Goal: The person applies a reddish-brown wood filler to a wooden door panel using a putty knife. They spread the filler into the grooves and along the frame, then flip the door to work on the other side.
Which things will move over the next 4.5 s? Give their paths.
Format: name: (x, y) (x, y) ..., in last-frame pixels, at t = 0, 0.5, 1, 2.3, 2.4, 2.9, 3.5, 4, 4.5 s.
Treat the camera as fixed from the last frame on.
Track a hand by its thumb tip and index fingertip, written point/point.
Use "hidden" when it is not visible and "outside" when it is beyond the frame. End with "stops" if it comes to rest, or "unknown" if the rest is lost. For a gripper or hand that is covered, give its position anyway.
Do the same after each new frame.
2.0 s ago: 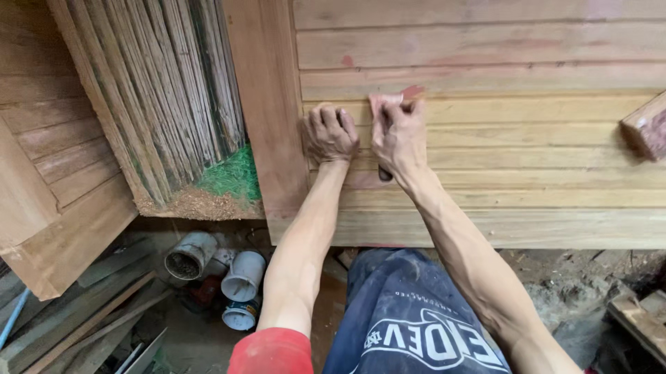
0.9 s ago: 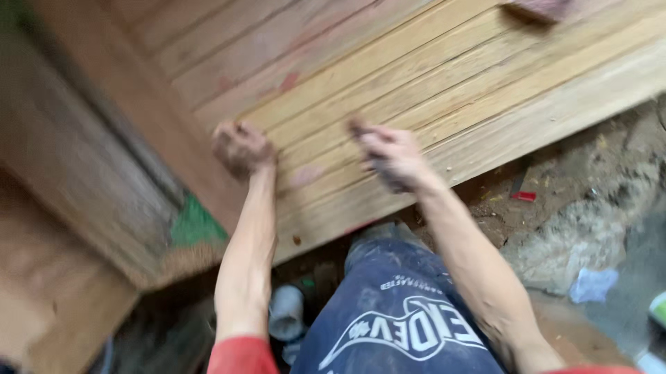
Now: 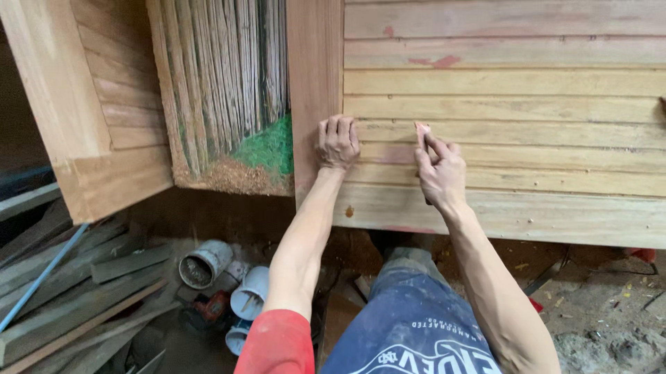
putty knife: (425, 154) (398, 87) (376, 91) (528, 137) (529, 162) outside outside outside outside
wooden block with reddish filler: (663, 106) (663, 106) (663, 106) (663, 106) (663, 106) (663, 106) outside outside outside
left hand: (352, 124)/(351, 121) (346, 122)/(342, 121) (345, 116)/(341, 118) (351, 126)/(347, 121) (353, 127)/(349, 123) (525, 137)/(516, 119) (652, 139)/outside (643, 134)/(657, 94) (656, 133)/outside
right hand: (418, 151)/(428, 134) (391, 82)/(402, 62) (371, 80)/(376, 74) (529, 142)/(515, 119) (531, 173)/(526, 148) outside outside outside outside

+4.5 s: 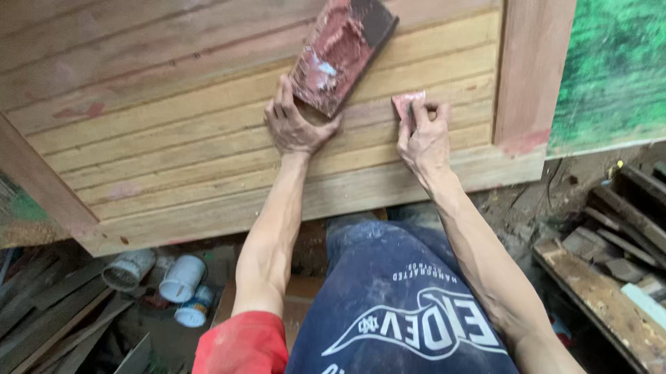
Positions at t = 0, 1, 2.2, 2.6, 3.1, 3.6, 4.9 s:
putty knife: (410, 119) (520, 145) (462, 121) (385, 161) (409, 215) (402, 212) (272, 164)
wooden block with reddish filler: (341, 54) (485, 62) (616, 47) (616, 47) hidden hidden hidden
left hand: (337, 110)/(286, 80) (457, 124)/(407, 75) (345, 88)/(318, 60) (312, 99)/(289, 73) (317, 127)/(295, 96) (335, 146)/(311, 121) unknown
right hand: (407, 120)/(414, 100) (527, 128)/(528, 109) (478, 113)/(464, 102) (390, 157)/(388, 145) (400, 220)/(421, 207) (394, 219)/(410, 206) (274, 172)/(269, 150)

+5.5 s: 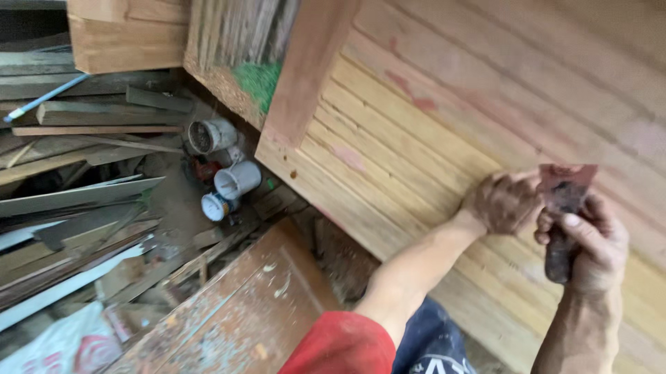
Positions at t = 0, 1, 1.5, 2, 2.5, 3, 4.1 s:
putty knife: (564, 213) (510, 203) (479, 143) (558, 145) (570, 1) outside outside
left hand: (538, 206)/(548, 186) (503, 174)/(501, 149) (439, 140)/(431, 117) (442, 141)/(434, 118) (448, 140)/(438, 119) (449, 138)/(442, 115) (452, 136)/(444, 111)
right hand: (569, 221)/(566, 201) (519, 188)/(508, 175) (487, 121)/(482, 114) (571, 121)/(584, 110) (564, 1)/outside outside outside

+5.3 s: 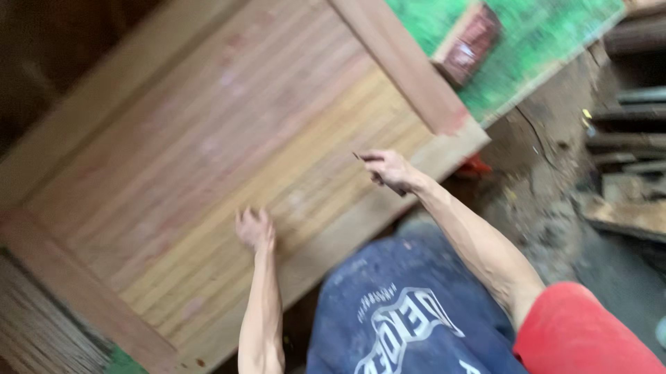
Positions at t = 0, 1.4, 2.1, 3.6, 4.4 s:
putty knife: (378, 171) (476, 119) (425, 180) (464, 143) (482, 180)
left hand: (264, 211)/(249, 208) (381, 175)/(344, 162) (375, 174)/(338, 164) (382, 222)/(378, 222) (371, 197)/(371, 201)
right hand: (367, 167)/(358, 158) (454, 153)/(447, 145) (408, 176)/(408, 175) (445, 143)/(439, 127) (425, 162)/(427, 155)

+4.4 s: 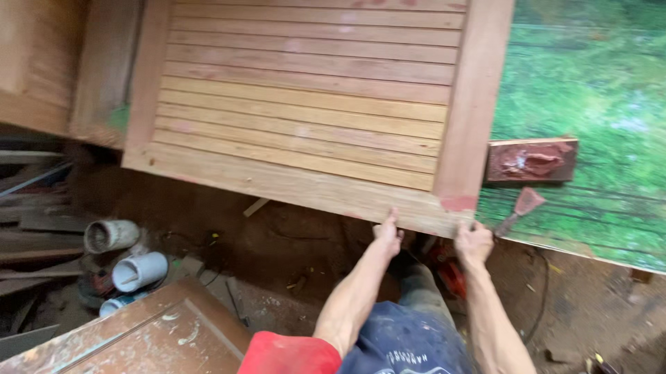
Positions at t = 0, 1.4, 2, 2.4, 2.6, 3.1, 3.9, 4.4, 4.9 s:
slatted wooden door panel: (307, 83) (307, 83) (104, 65) outside outside outside (265, 12) (353, 47) (355, 119)
left hand: (394, 208)/(392, 215) (244, 269)/(253, 269) outside (255, 197)/(212, 135) (325, 183)/(227, 134) (306, 133)/(221, 130) (292, 208)/(283, 176) (317, 210)/(332, 201) (328, 262)/(346, 250)
right hand: (459, 223)/(467, 224) (318, 274)/(297, 260) outside/(20, 349) outside/(10, 67) outside/(43, 38) (179, 145)/(200, 123) (205, 225)/(205, 203) (238, 236)/(247, 235) (288, 283)/(287, 268)

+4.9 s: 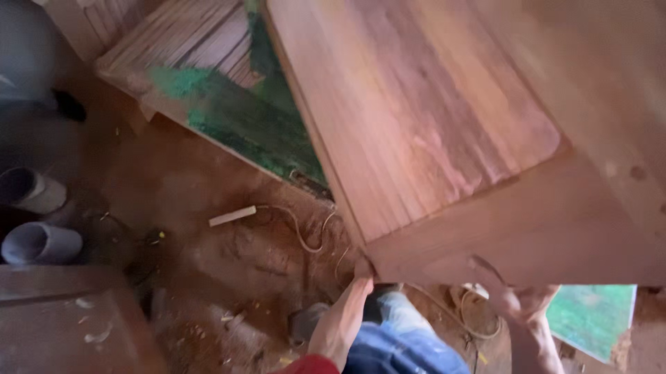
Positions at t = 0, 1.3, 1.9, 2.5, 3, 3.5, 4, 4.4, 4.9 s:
slatted wooden door panel: (447, 125) (418, 146) (397, 171) (392, 142) (370, 135) (380, 158) (400, 129) (425, 134) (406, 154)
left hand: (363, 242)/(379, 238) (280, 279)/(276, 301) (284, 311)/(279, 333) (277, 287)/(262, 312) (260, 297)/(253, 315) (272, 296)/(262, 315) (312, 312)/(306, 332) (358, 311)/(347, 332) (420, 305)/(406, 324)
right hand: (474, 264)/(493, 250) (541, 287)/(564, 281) (492, 303)/(478, 303) (478, 282)/(462, 284) (432, 272)/(416, 286) (420, 280)/(403, 293) (455, 287)/(439, 299) (495, 293)/(486, 297) (533, 333)/(533, 334)

